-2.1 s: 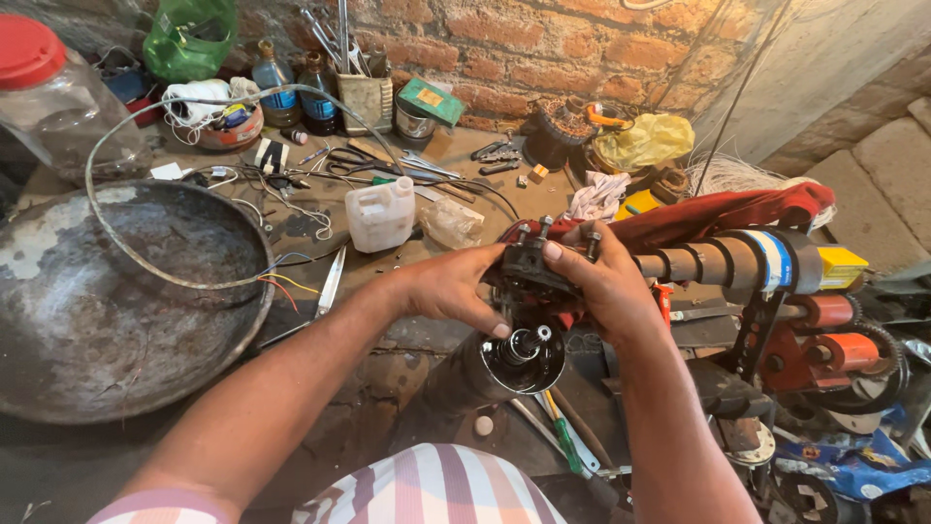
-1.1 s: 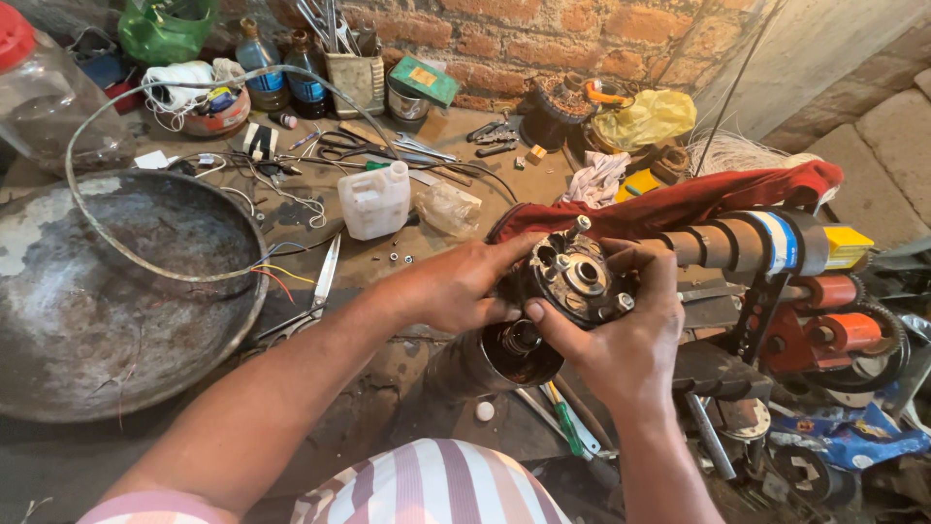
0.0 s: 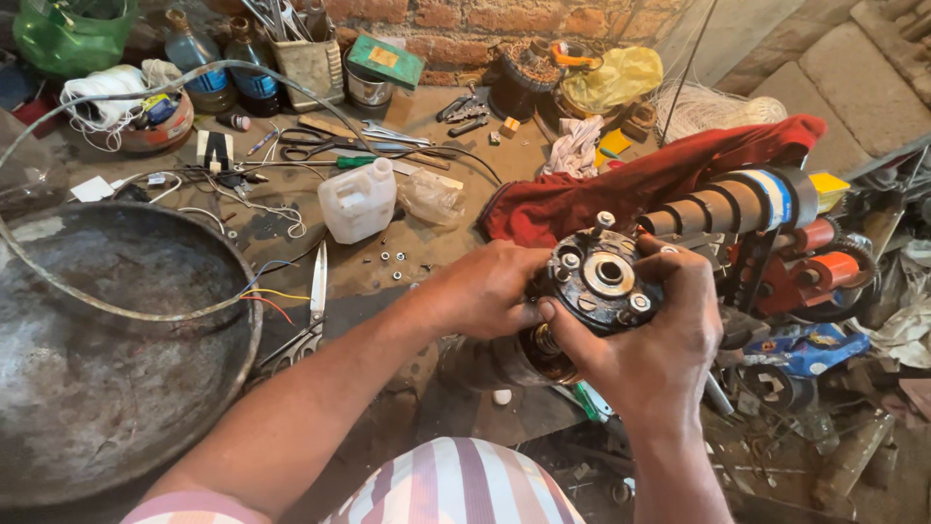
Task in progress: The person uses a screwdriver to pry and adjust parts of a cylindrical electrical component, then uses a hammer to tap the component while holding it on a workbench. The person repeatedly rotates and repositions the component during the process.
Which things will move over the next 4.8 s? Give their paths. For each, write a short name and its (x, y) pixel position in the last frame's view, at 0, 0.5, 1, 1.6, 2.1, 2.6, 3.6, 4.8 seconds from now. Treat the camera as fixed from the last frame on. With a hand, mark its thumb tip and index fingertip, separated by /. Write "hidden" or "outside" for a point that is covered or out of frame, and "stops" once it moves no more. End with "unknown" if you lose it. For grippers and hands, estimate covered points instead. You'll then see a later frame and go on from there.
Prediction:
round black motor end cap with four bolts: (604, 279) (602, 303) (606, 319) (594, 337) (573, 380) (584, 346) (592, 349) (609, 348)
cylindrical steel motor housing: (506, 358) (494, 361) (522, 350) (526, 344) (544, 300) (533, 311) (546, 299) (550, 348)
left hand: (548, 311)/(564, 273) (534, 328)/(579, 274) (522, 328)/(566, 290) (516, 324)/(555, 303) (543, 342)/(595, 258) (544, 375)/(600, 263) (524, 357)/(590, 255) (541, 331)/(550, 312)
right hand: (553, 301)/(646, 254) (545, 321)/(645, 296) (543, 342)/(649, 309) (544, 359)/(630, 335) (591, 406)/(618, 390) (613, 377)/(628, 360) (614, 353)/(651, 348) (557, 379)/(661, 334)

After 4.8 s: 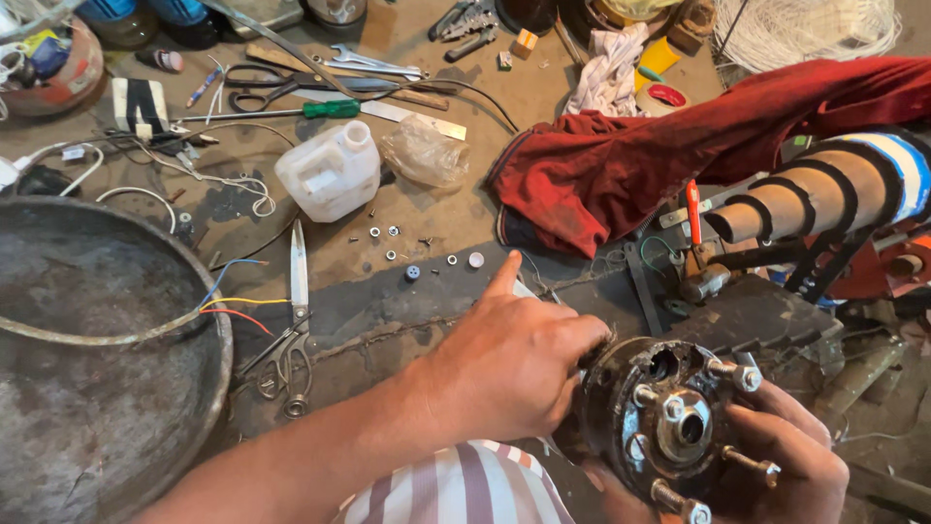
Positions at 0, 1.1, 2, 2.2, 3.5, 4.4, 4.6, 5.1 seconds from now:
round black motor end cap with four bolts: (666, 422) (635, 426) (599, 439) (605, 437) (526, 422) (482, 437) (479, 442) (517, 422)
cylindrical steel motor housing: (585, 408) hidden hidden hidden (575, 346) (538, 359) (532, 367) (543, 360)
left hand: (572, 382)/(584, 356) (599, 485)/(630, 328) (590, 482)/(634, 340) (594, 484)/(633, 342) (535, 388)/(551, 365) (497, 405)/(510, 376) (492, 411)/(518, 394) (498, 408)/(522, 385)
right hand: (594, 453)/(742, 416) (636, 511)/(721, 430) (671, 404)/(643, 384) (680, 444)/(673, 401) (561, 454)/(576, 454) (535, 468)/(544, 469) (542, 471)/(550, 470) (592, 465)/(595, 468)

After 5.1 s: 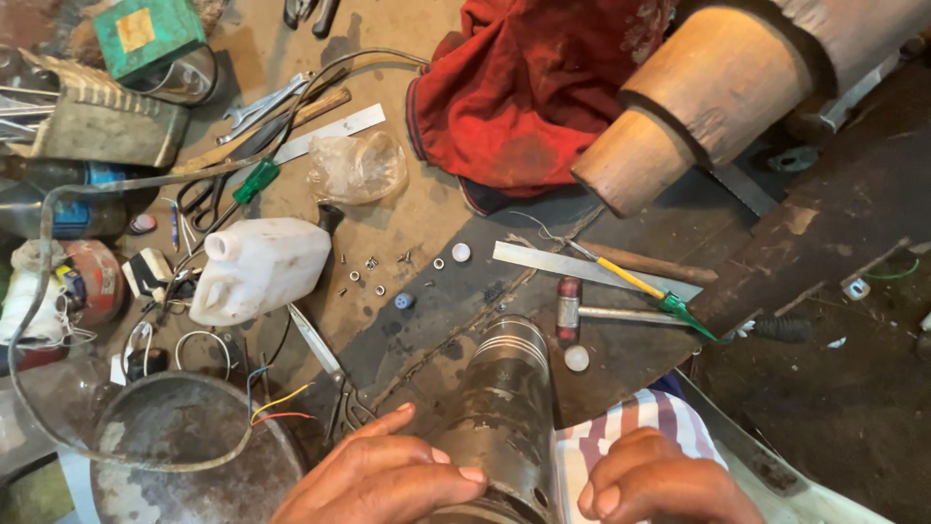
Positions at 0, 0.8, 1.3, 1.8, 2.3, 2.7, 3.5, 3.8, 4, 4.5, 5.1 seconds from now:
round black motor end cap with four bolts: (477, 517) (497, 523) (500, 521) (486, 515) (494, 517) (497, 517) (495, 516) (488, 517) (494, 513) (493, 513) (506, 514)
cylindrical steel motor housing: (506, 412) (506, 413) (507, 410) (504, 395) (498, 404) (498, 402) (500, 385) (491, 400) (495, 403) (494, 390) (502, 406)
left hand: (438, 517)/(459, 480) outside/(471, 491) outside/(454, 495) (454, 507)/(457, 487) (469, 522)/(460, 492) outside/(462, 499) (464, 515)/(452, 498) (457, 518)/(452, 496) (468, 519)/(458, 500) (463, 500)/(446, 485) outside/(475, 510)
right hand: outside/(632, 521) (569, 503)/outside (598, 507)/(599, 499) (546, 502)/(551, 475) (557, 516)/(538, 485) (535, 497)/(536, 468) (488, 449)/(442, 436) (584, 503)/(543, 447) (598, 508)/(588, 464) (527, 517)/(475, 469) (566, 502)/(575, 485)

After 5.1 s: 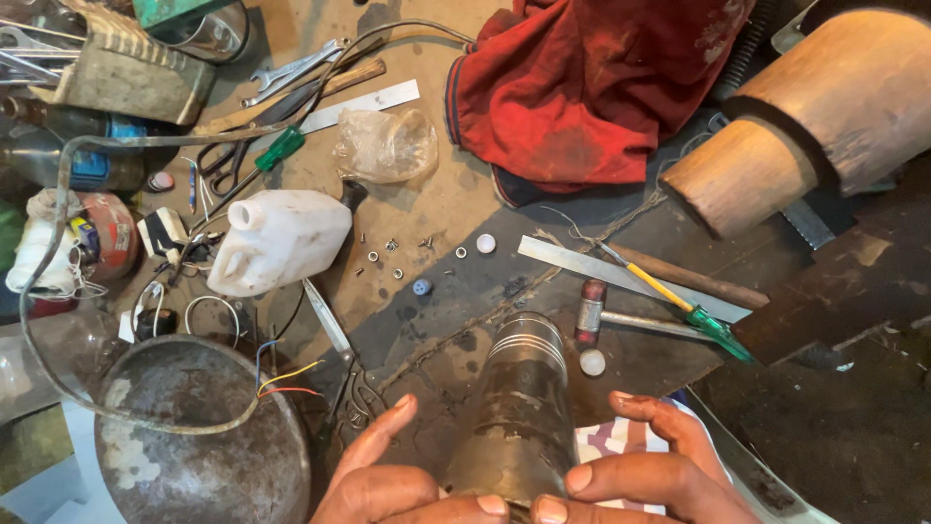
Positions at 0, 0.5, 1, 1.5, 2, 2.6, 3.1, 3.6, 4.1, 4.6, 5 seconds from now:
round black motor end cap with four bolts: (516, 518) (521, 521) outside outside outside outside (317, 509) (315, 496) (318, 476) (325, 468) (320, 465)
cylindrical steel motor housing: (519, 408) (519, 412) (522, 400) (515, 401) outside (519, 468) stops
left hand: outside/(484, 510) outside/(478, 484) outside/(463, 503) outside outside/(336, 498) outside/(303, 464) outside/(267, 467) outside/(279, 444) outside/(288, 425) outside/(309, 410) (215, 523)/(333, 397)
right hand: (580, 513)/(591, 497) (595, 513)/(599, 495) outside/(602, 511) outside outside outside outside outside/(528, 462) (681, 440)/(634, 347) (696, 377)/(657, 318) (689, 400)/(650, 334)

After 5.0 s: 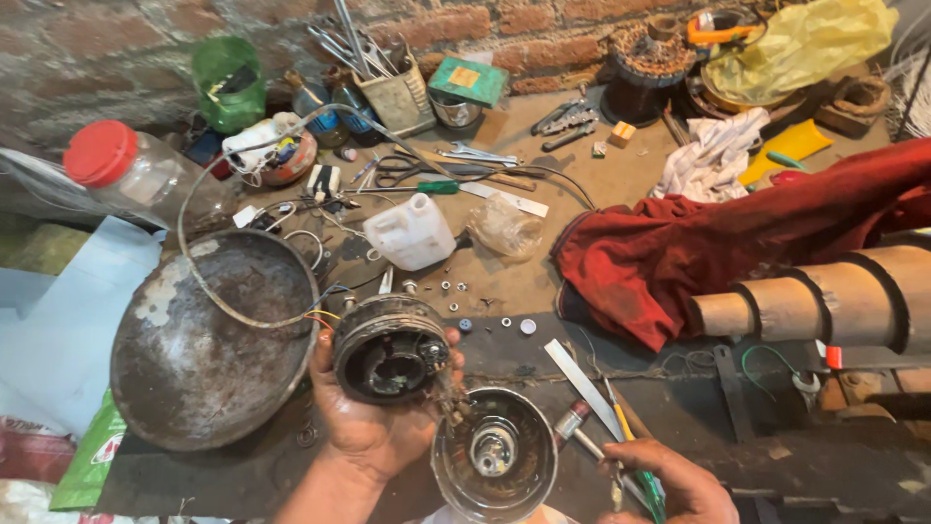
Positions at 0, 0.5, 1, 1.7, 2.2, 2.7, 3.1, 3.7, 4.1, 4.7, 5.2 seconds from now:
round black motor end cap with four bolts: (390, 349) (389, 354) (400, 355) (404, 352) (406, 347) (407, 349) (407, 353) (407, 352) (406, 353) (410, 354) (436, 366)
left hand: (315, 334)/(424, 318) (307, 347)/(398, 327) (328, 346)/(383, 324) (340, 344)/(407, 323) (346, 338)/(413, 326) (348, 344)/(410, 334) (347, 349)/(409, 334) (351, 344)/(404, 334) (346, 347)/(405, 332) (351, 351)/(407, 336) (405, 384)/(433, 338)
right hand: (611, 523)/(610, 452) (609, 511)/(617, 434) (441, 440)/(456, 371) (409, 413)/(448, 351) (417, 407)/(423, 358) (419, 399)/(436, 348) (422, 393)/(445, 360) (437, 429)/(437, 359) (435, 431)/(430, 365) (456, 463)/(455, 384) (548, 453)/(541, 387)

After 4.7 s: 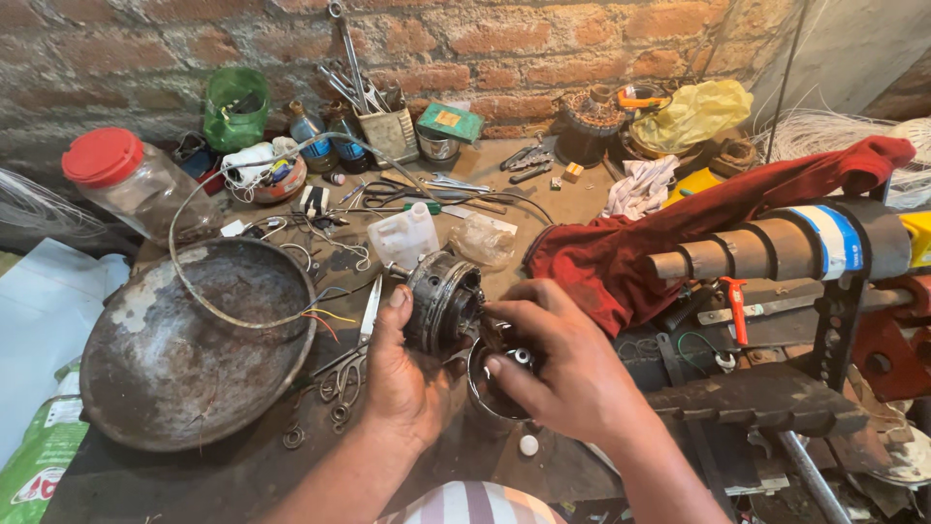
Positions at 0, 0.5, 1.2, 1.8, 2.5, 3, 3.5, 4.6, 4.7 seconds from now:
round black motor end cap with four bolts: (441, 304) (467, 306) (491, 319) (506, 333) (520, 356) (524, 362) stops
cylindrical steel motor housing: (503, 387) (503, 387) (503, 387) (503, 387) (519, 423) hidden hidden hidden hidden
left hand: (396, 297)/(435, 293) (448, 315)/(460, 290) (489, 349)/(479, 280) (516, 380)/(496, 279) (513, 418)/(516, 295) (518, 427)/(523, 299) (515, 397)/(530, 300) (510, 398)/(537, 308) (508, 400)/(537, 311)
right hand: (495, 365)/(490, 309) (560, 360)/(551, 314) (547, 404)/(538, 355) (555, 415)/(571, 343) (530, 428)/(574, 349) (552, 418)/(593, 367) (570, 415)/(594, 377) (545, 439)/(581, 398) (546, 443)/(593, 408)

